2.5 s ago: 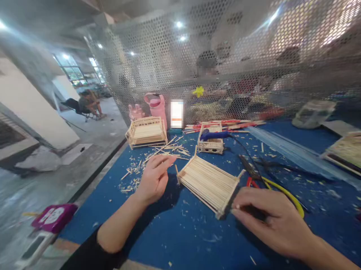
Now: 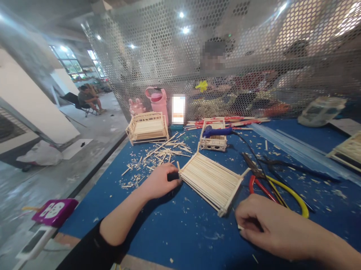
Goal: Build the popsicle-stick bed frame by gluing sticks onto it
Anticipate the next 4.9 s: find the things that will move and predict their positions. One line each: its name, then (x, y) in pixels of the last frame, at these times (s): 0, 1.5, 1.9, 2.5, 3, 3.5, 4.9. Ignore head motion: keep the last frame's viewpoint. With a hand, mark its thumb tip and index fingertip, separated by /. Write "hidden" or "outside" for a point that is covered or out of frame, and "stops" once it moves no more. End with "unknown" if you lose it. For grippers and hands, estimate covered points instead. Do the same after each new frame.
short wooden stick: (240, 227) (299, 164) (240, 174) (241, 176) (240, 163) (241, 163) (243, 162)
left hand: (179, 181)/(181, 179) (181, 174)/(182, 177) (183, 173)/(181, 176) (177, 166)/(182, 162) (173, 144)/(177, 147) (186, 145)/(184, 144) (170, 138)/(174, 138)
right hand: (249, 227)/(259, 241) (295, 159)/(289, 162) (229, 167)/(236, 172) (230, 169)/(237, 177) (235, 162)/(232, 165) stops

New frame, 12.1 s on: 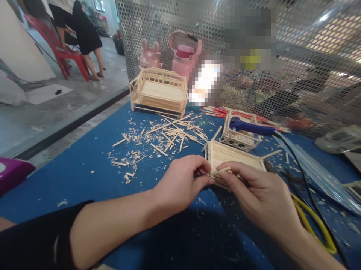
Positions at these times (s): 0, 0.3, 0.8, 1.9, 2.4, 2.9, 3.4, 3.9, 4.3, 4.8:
short wooden stick: hidden hidden (305, 164) (226, 208) (224, 208) (222, 209) (225, 210) (229, 210) stops
left hand: (211, 179)/(210, 177) (211, 183)/(211, 176) (190, 156)/(194, 160) (226, 172)/(237, 165) (216, 160)/(223, 160) (216, 163)/(222, 154) (210, 170)/(207, 163) (213, 169)/(213, 172) (211, 172)/(214, 171) (208, 179)/(206, 179)
right hand: (221, 171)/(213, 178) (220, 170)/(213, 177) (295, 163)/(291, 148) (229, 217)/(215, 216) (228, 217)/(214, 217) (227, 219)/(212, 219) (222, 201)/(209, 203) (242, 183)/(224, 171) (218, 166)/(213, 168) (221, 166)/(216, 171)

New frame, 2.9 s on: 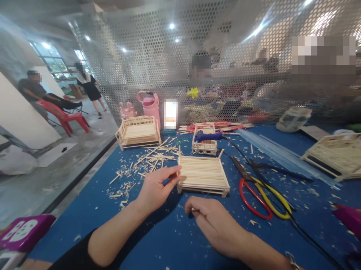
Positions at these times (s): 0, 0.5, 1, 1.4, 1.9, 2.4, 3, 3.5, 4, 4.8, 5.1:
left hand: (179, 177)/(182, 169) (177, 183)/(176, 178) (180, 181)/(182, 184) (182, 184)/(184, 182) (183, 190)/(181, 190) (184, 190)/(178, 188) (182, 193)/(178, 189) (175, 189)/(180, 191) (169, 179)/(176, 178) (179, 180)/(180, 176) (151, 158)/(149, 163)
right hand: (198, 217)/(187, 220) (196, 204)/(190, 209) (190, 185)/(183, 181) (179, 178)/(179, 181) (182, 178)/(182, 182) (180, 179)/(180, 180) (181, 180)/(183, 187) (181, 180)/(182, 187) (180, 181)/(183, 187) (189, 178)/(184, 172) (191, 173)/(187, 163)

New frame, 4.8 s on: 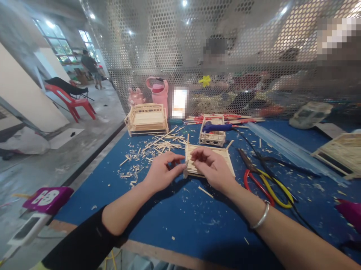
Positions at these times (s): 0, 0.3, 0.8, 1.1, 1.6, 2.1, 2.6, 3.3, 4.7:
left hand: (186, 164)/(186, 161) (160, 142)/(157, 147) (153, 169)/(148, 162) (198, 265)/(204, 247) (121, 155)/(121, 139) (170, 152)/(177, 149) (189, 178)/(186, 178) (191, 177)/(189, 175) (181, 164)/(197, 161)
right hand: (195, 163)/(191, 157) (198, 158)/(195, 149) (223, 135)/(222, 137) (180, 233)/(169, 227) (212, 213)/(190, 202) (203, 171)/(189, 161) (204, 174)/(196, 167) (193, 167)/(192, 169) (193, 167)/(190, 170)

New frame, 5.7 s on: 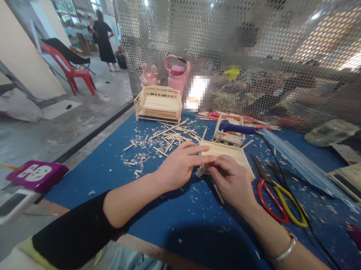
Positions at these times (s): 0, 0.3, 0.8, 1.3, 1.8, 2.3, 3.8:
left hand: (196, 157)/(215, 159) (196, 157)/(214, 159) (194, 158)/(219, 152) (197, 160)/(215, 158) (195, 160)/(216, 158) (187, 153)/(206, 130) (200, 174)/(201, 171)
right hand: (208, 164)/(204, 168) (208, 164)/(204, 168) (207, 164)/(205, 169) (208, 163)/(204, 168) (211, 168)/(206, 166) (220, 165)/(222, 150) unknown

